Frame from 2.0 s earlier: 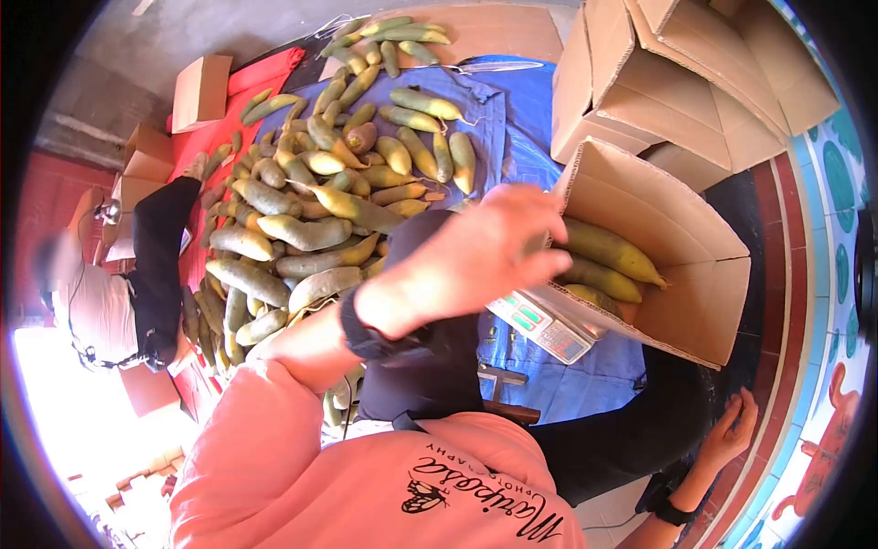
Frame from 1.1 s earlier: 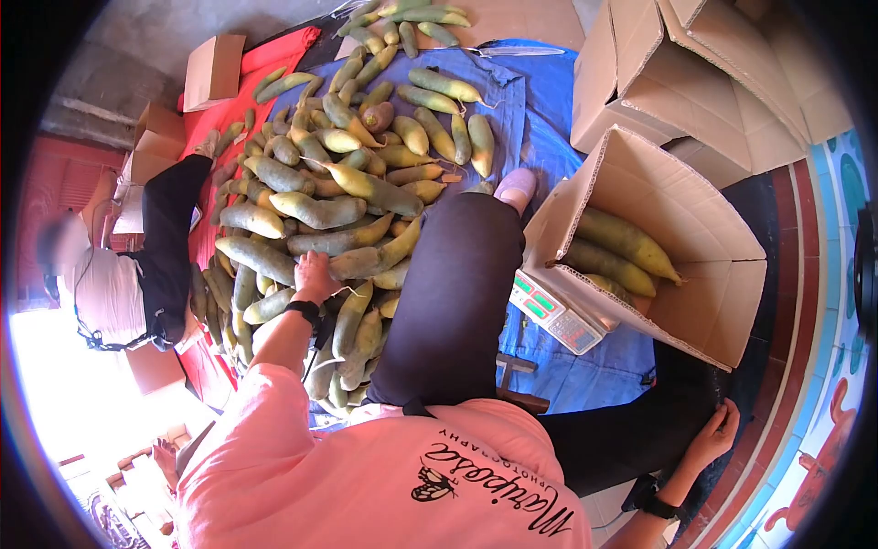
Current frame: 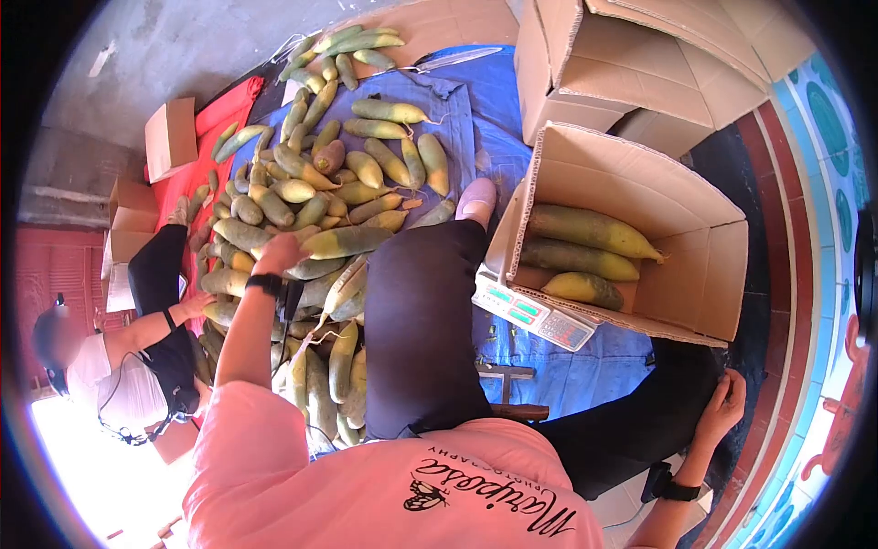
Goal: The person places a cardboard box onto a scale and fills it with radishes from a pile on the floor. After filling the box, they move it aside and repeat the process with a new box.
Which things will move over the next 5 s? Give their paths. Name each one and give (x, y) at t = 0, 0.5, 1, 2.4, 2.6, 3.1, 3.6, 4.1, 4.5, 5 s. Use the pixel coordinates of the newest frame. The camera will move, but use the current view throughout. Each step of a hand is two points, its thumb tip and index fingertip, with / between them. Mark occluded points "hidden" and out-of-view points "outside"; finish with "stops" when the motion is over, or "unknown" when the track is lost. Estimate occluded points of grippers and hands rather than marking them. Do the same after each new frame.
large green-yellow radish: (343, 242) (317, 226) (652, 199) (596, 269) stops
bent green radish with yellow tip: (310, 289) (310, 289) (310, 289) (310, 289) (310, 289) (309, 267) (315, 228) (609, 223) (582, 235) (582, 235)
left hand: (309, 252)/(295, 251) (255, 200)/(257, 239) (709, 138)/(689, 196) (305, 285)/(297, 283) (291, 294)/(277, 275) (288, 287)/(279, 258) (300, 271)/(277, 255) (633, 247)/(597, 228) (613, 198)/(603, 172) (302, 250)/(300, 243)

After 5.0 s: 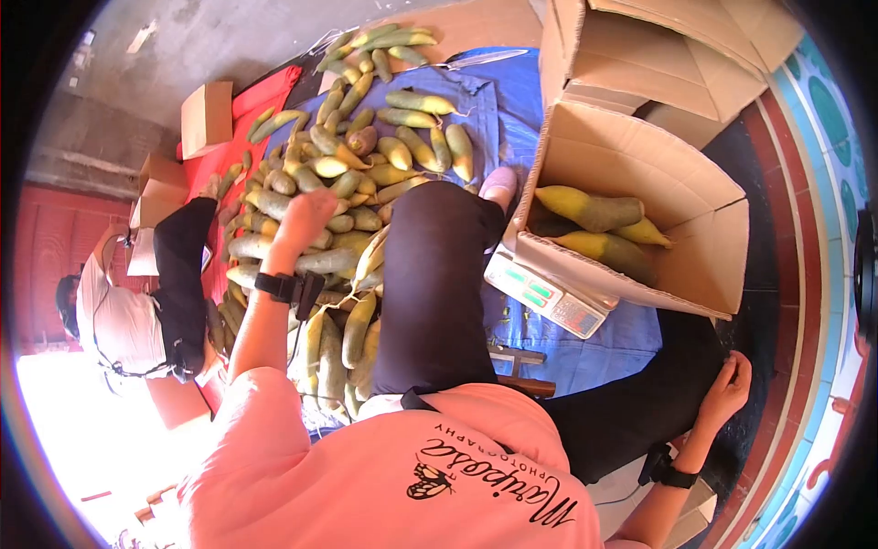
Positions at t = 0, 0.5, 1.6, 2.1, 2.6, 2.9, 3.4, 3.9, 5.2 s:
long green-yellow radish: (327, 261) (327, 261) (401, 127) (620, 210) (613, 268) stops
pale slender radish: (370, 257) (370, 257) (370, 257) (370, 257) (370, 257) (370, 257) (387, 251) (372, 240) (361, 244)
left hand: (334, 203)/(332, 199) (327, 266)/(325, 252) (367, 214)/(347, 166) (632, 235)/(628, 198) (556, 167)/(564, 144) (332, 192)/(335, 183) (367, 295)/(362, 294) (341, 247)/(346, 252) (388, 267)/(389, 272)

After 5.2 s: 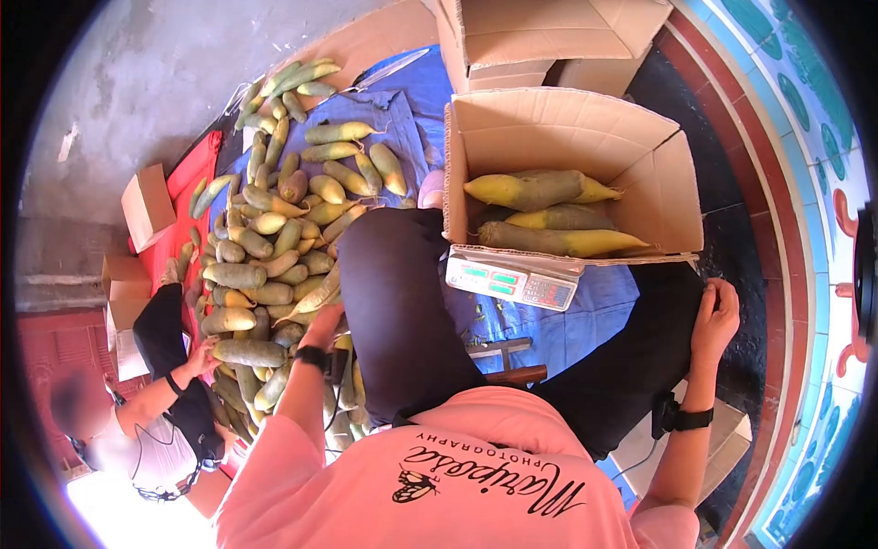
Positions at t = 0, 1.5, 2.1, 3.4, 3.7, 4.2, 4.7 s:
green-yellow radish with thin root: hidden hidden hidden (348, 345) (341, 338) (240, 173) (554, 132)
left hand: (349, 305)/(352, 308) (407, 204)/(410, 183) (385, 228)/(381, 212) (353, 354)/(336, 341) (349, 350)/(328, 335) (257, 186)/(215, 146) (599, 155)/(628, 108)

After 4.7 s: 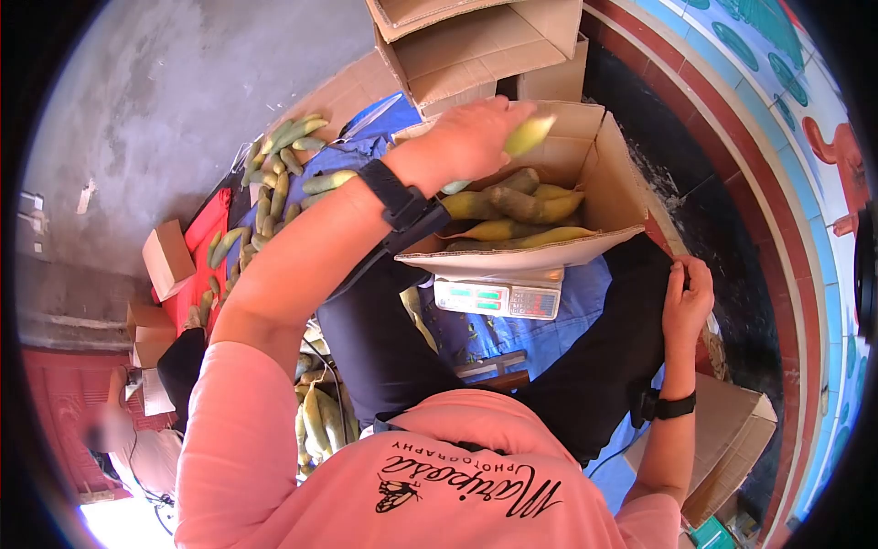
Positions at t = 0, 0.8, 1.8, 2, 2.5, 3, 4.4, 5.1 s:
green-yellow radish with thin root: (499, 148) (511, 181) stops
thick green-yellow radish: hidden hidden hidden (346, 331) (346, 331) (346, 331) (346, 331) (319, 325)
left hand: (502, 155)/(522, 106) (350, 208)/(346, 192) (307, 298)/(308, 300) (321, 328)/(314, 324) (324, 347)/(305, 334) (356, 357)/(342, 343) (343, 339)/(333, 329) (351, 339)/(336, 330)

